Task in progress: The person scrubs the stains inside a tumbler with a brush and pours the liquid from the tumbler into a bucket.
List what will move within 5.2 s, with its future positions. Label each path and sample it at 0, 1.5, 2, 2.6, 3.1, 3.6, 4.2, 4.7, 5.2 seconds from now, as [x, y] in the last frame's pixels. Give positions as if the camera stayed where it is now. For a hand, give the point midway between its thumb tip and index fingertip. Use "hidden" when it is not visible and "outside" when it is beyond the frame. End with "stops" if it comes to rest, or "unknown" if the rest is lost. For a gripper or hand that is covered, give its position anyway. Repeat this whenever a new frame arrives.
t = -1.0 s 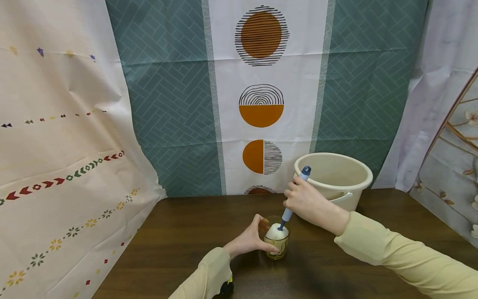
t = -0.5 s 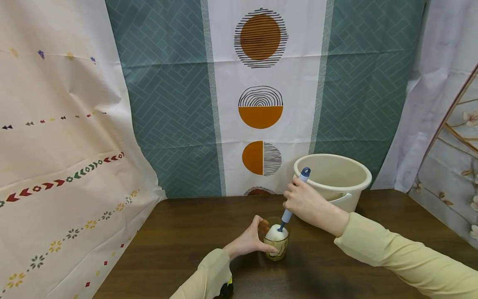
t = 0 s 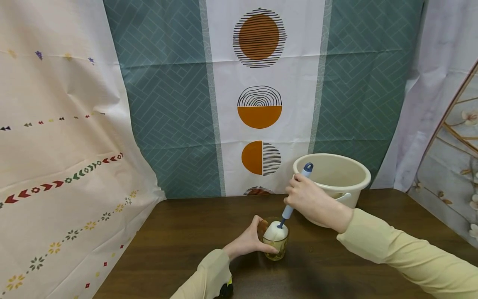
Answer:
blue-handled white sponge brush: [288, 213] [289, 205] [290, 205] [291, 205] [291, 207] [290, 206] [289, 203] [292, 202] [294, 202]
right hand: [291, 199] [294, 194] [296, 193] [296, 193] [295, 195] [295, 195] [296, 191] [298, 190] [302, 190]

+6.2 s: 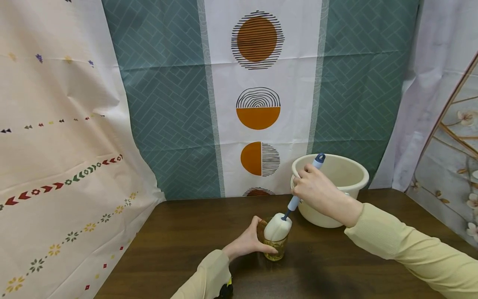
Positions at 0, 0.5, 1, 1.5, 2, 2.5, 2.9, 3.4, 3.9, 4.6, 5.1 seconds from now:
blue-handled white sponge brush: [294, 204] [291, 207] [289, 211] [288, 213] [286, 216] [286, 216] [286, 214] [287, 209] [287, 206] [290, 204] [291, 204]
right hand: [300, 192] [296, 194] [294, 198] [292, 200] [290, 202] [291, 204] [291, 201] [290, 196] [293, 194] [297, 191] [298, 191]

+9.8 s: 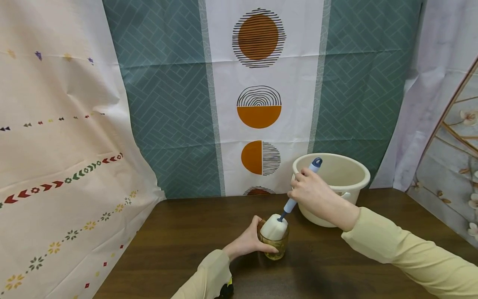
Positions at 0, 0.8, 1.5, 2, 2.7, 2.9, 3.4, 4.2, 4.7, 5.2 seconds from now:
blue-handled white sponge brush: [290, 206] [290, 206] [292, 205] [291, 207] [289, 212] [289, 213] [288, 216] [288, 212] [287, 208] [288, 207]

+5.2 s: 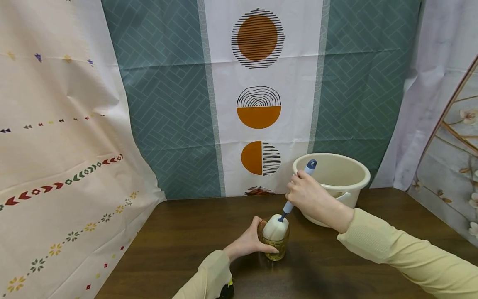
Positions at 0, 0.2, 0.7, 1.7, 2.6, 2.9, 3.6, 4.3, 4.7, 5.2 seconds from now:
blue-handled white sponge brush: [288, 207] [289, 207] [290, 207] [288, 207] [291, 202] [293, 202] [296, 205] [303, 206] [310, 208] [316, 212]
right hand: [294, 196] [294, 195] [295, 195] [293, 196] [296, 190] [299, 191] [300, 194] [309, 198] [322, 202] [328, 214]

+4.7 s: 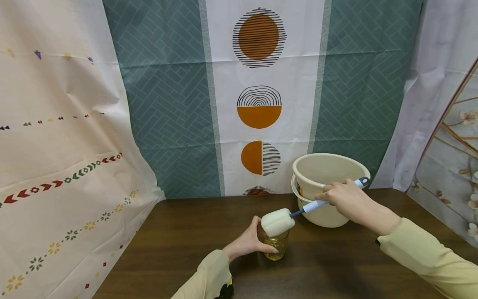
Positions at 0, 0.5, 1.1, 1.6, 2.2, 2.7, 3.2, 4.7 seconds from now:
blue-handled white sponge brush: [310, 208] [316, 212] [330, 210] [349, 219] [359, 237] [358, 241] stops
right hand: [322, 202] [328, 214] [340, 217] [360, 226] [369, 241] [369, 245] [368, 246] [370, 226]

